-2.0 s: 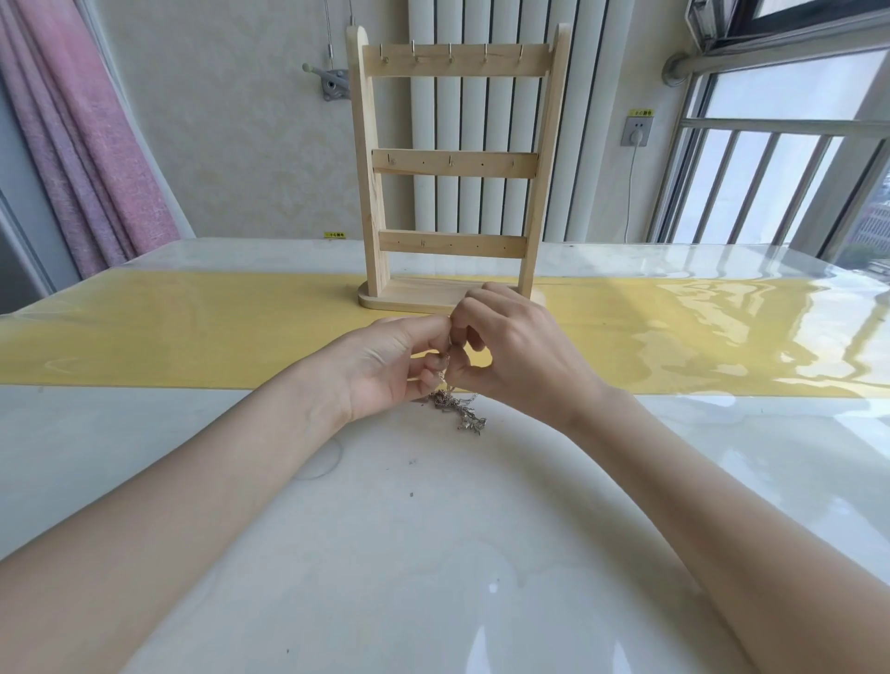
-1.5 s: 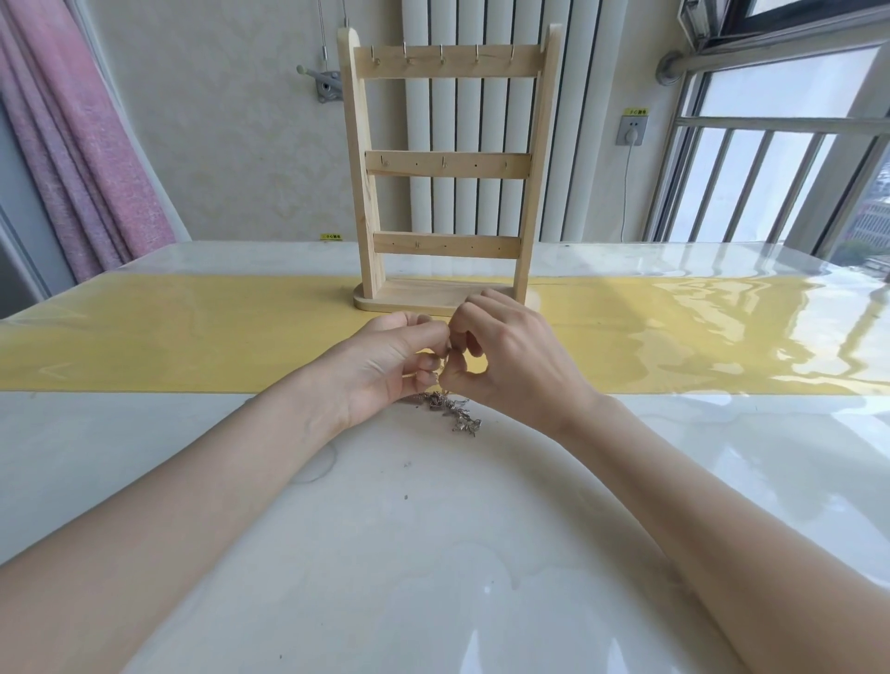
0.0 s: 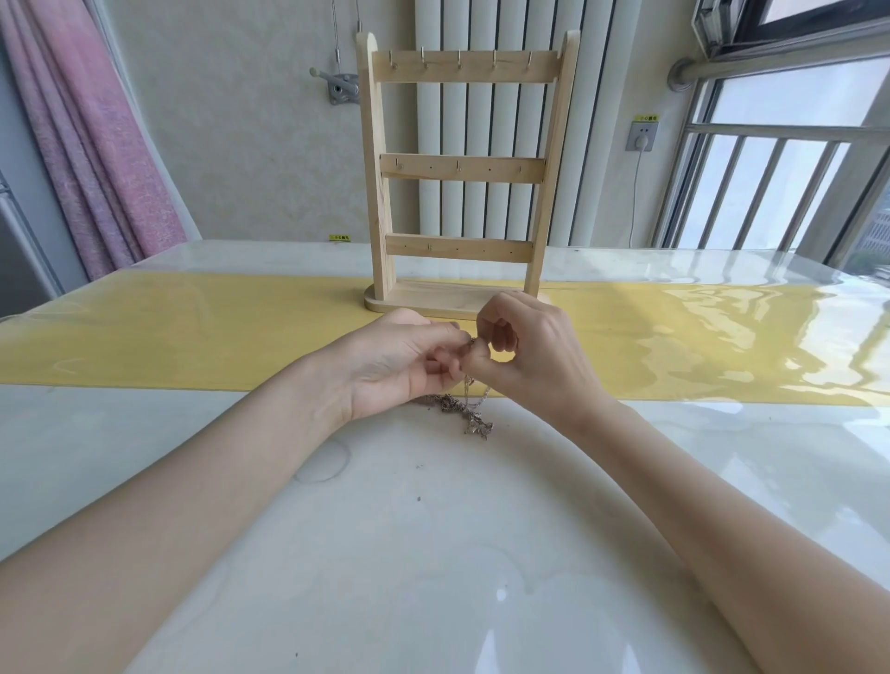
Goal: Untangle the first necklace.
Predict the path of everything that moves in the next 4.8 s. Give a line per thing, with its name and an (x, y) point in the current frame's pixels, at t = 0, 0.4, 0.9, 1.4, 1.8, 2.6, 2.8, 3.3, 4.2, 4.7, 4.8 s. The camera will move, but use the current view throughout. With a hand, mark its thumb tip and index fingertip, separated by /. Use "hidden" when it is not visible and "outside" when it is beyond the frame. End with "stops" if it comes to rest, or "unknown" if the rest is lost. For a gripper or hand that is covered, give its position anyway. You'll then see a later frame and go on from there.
thin chain necklace with pendant: (466, 372) (450, 353) (457, 356) (456, 356) (453, 357) (459, 374) (459, 373) (455, 348) (448, 371) (448, 339) (450, 343)
left hand: (474, 345)/(473, 342) (455, 322)/(451, 322) (461, 335)/(460, 335) (460, 330)/(458, 326) (460, 336)/(463, 334) (463, 353)/(451, 305) (464, 352)/(452, 306) (461, 320)/(435, 289) (465, 359)/(457, 331) (454, 319)/(445, 306) (450, 315)/(429, 295)
right hand: (478, 340)/(484, 340) (468, 327)/(465, 329) (465, 335)/(461, 336) (458, 343)/(463, 340) (466, 343)/(464, 342) (467, 364)/(469, 361) (470, 358)/(470, 356) (460, 334)/(457, 335) (461, 354)/(464, 355) (464, 339)/(469, 342) (464, 330)/(465, 335)

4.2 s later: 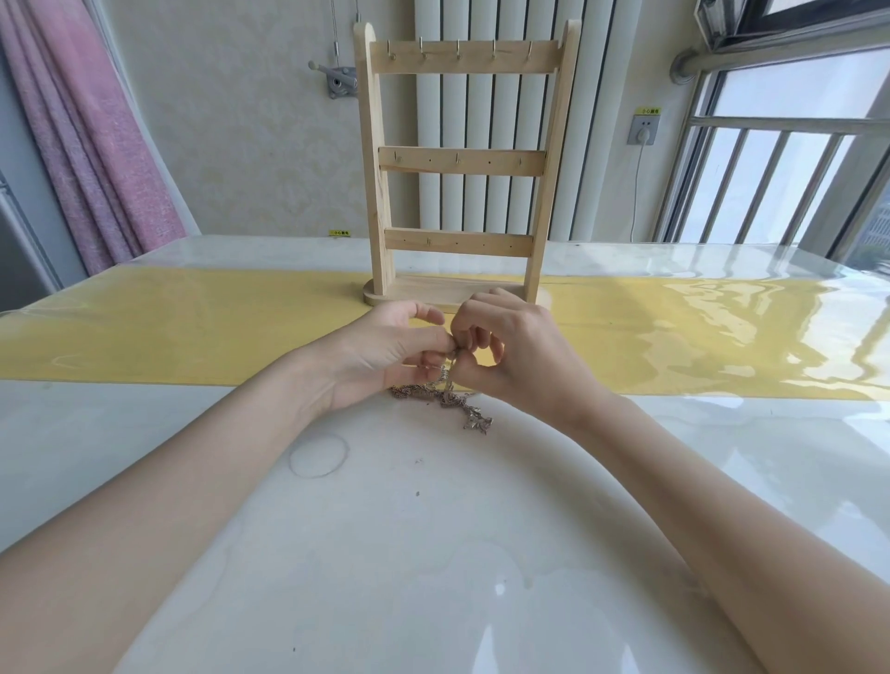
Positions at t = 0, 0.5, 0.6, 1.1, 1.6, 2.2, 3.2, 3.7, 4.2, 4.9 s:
thin chain necklace with pendant: (448, 366) (448, 334) (450, 338) (461, 350) (470, 359) (470, 358) (479, 344) (477, 343) (479, 342) (465, 360)
left hand: (465, 354)/(457, 326) (454, 314)/(445, 301) (450, 310)/(429, 289) (461, 320)/(433, 289) (467, 326)/(454, 297) (465, 331)/(470, 306) (468, 317)/(473, 324) (476, 326)/(471, 323) (481, 323)/(464, 305) (468, 337)/(453, 314)
right hand: (461, 349)/(464, 350) (464, 334)/(469, 337) (464, 325)/(465, 329) (464, 330)/(462, 341) (470, 341)/(476, 352) (471, 338)/(477, 339) (487, 319)/(515, 317) (480, 323)/(487, 314) (483, 328)/(485, 315) (463, 348)/(462, 349)

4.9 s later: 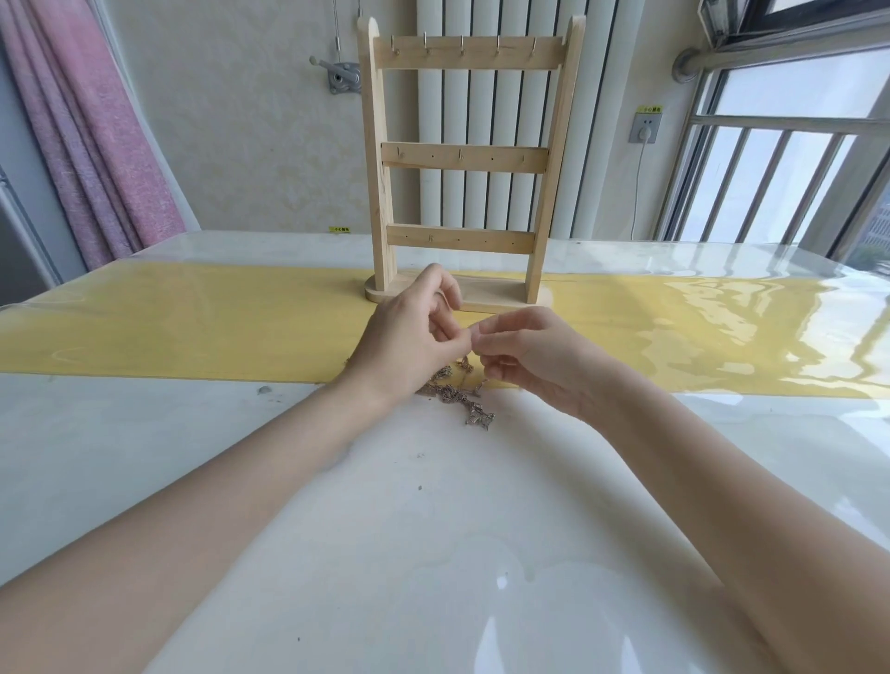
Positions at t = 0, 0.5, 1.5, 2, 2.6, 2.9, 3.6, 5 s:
thin chain necklace with pendant: (467, 356) (472, 359) (478, 348) (478, 338) (477, 328) (466, 323) (482, 333) (478, 333)
left hand: (471, 333)/(455, 310) (467, 347)/(471, 336) (467, 345)/(470, 346) (473, 323)/(473, 330) (465, 325)/(462, 331) (452, 305)/(448, 310) (446, 297)/(463, 289) (462, 317)/(463, 318)
right hand: (465, 344)/(464, 345) (479, 337)/(471, 351) (478, 334)/(481, 340) (478, 323)/(476, 327) (480, 314)/(482, 317) (480, 327)/(494, 328) (491, 329)/(470, 324) (469, 324)/(470, 332)

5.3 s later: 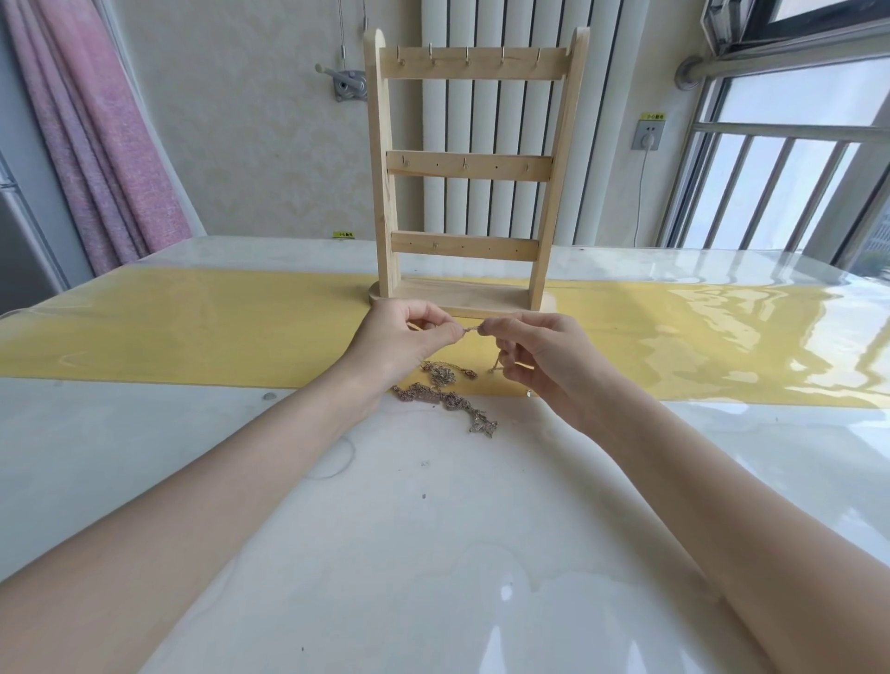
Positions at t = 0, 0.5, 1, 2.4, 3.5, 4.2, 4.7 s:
thin chain necklace with pendant: (480, 335) (471, 335) (478, 341) (488, 355) (473, 353) (467, 351) (480, 361)
left hand: (466, 326)/(461, 333) (467, 329)/(468, 332) (471, 335)/(475, 339) (483, 334)/(486, 350) (465, 322)/(459, 325) (465, 324)/(450, 310) (474, 339)/(465, 321)
right hand: (482, 328)/(478, 338) (476, 334)/(480, 340) (482, 334)/(500, 342) (479, 335)/(488, 348) (467, 337)/(471, 350) (469, 332)/(465, 340) (471, 349)/(483, 357)

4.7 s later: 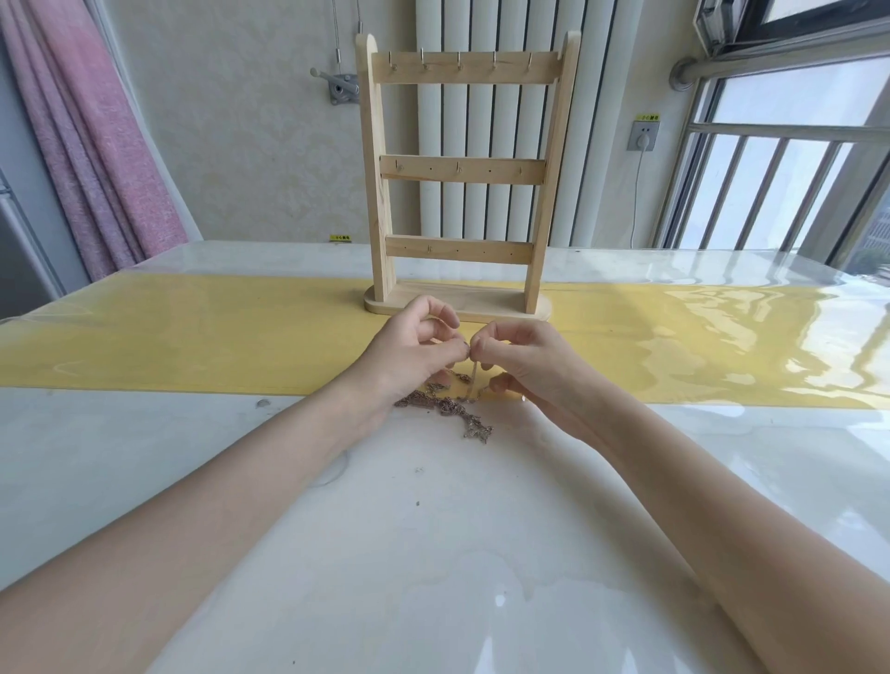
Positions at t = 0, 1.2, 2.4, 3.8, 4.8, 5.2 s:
thin chain necklace with pendant: (474, 366) (481, 345) (480, 351) (476, 352) (469, 367) (473, 369)
left hand: (469, 344)/(459, 326) (476, 323)/(461, 302) (469, 326)/(476, 325) (474, 331)/(480, 329) (464, 344)/(469, 347) (472, 356)/(475, 358)
right hand: (465, 354)/(478, 361) (478, 318)/(495, 318) (476, 325)/(487, 330) (478, 328)/(478, 334) (470, 344)/(475, 355) (473, 355)/(489, 364)

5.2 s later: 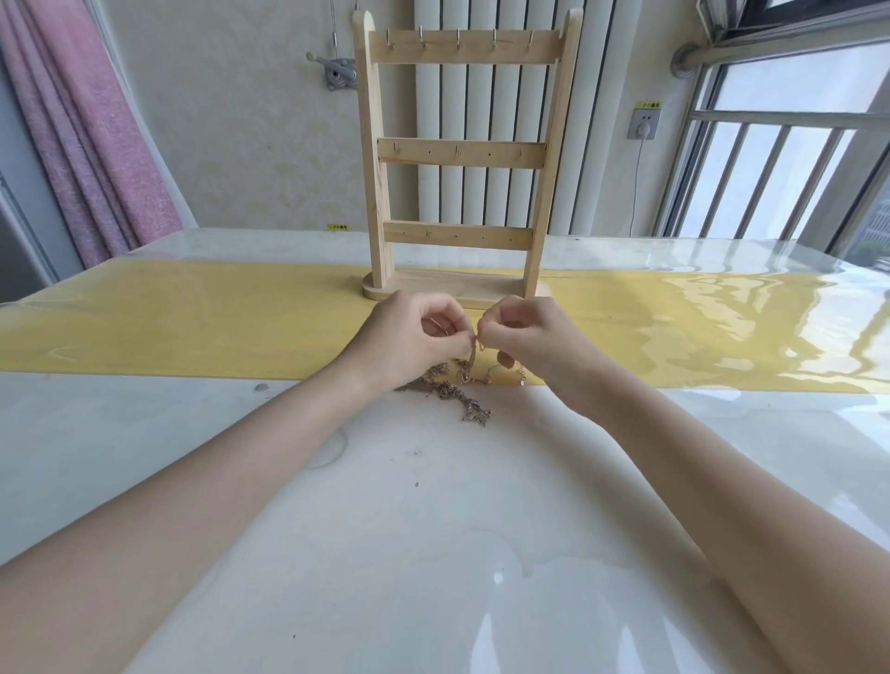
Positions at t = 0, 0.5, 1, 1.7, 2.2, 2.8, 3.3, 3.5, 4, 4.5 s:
thin chain necklace with pendant: (473, 353) (476, 327) (467, 328) (462, 334) (468, 331) (448, 330) (445, 327) (451, 328) (454, 333) (471, 325)
left hand: (471, 340)/(475, 341) (466, 302)/(466, 305) (451, 295)/(444, 298) (439, 306)/(431, 294) (464, 319)/(465, 322) (434, 297)/(434, 290) (449, 287)/(446, 293) (457, 281)/(464, 293) (446, 278)/(457, 295) (472, 337)/(472, 331)
right hand: (473, 339)/(488, 348) (490, 305)/(504, 306) (479, 313)/(488, 316) (484, 324)/(486, 316) (496, 303)/(499, 297) (489, 323)/(493, 324) (481, 323)/(485, 322) (455, 340)/(449, 340) (460, 319)/(463, 330) (498, 288)/(497, 295)

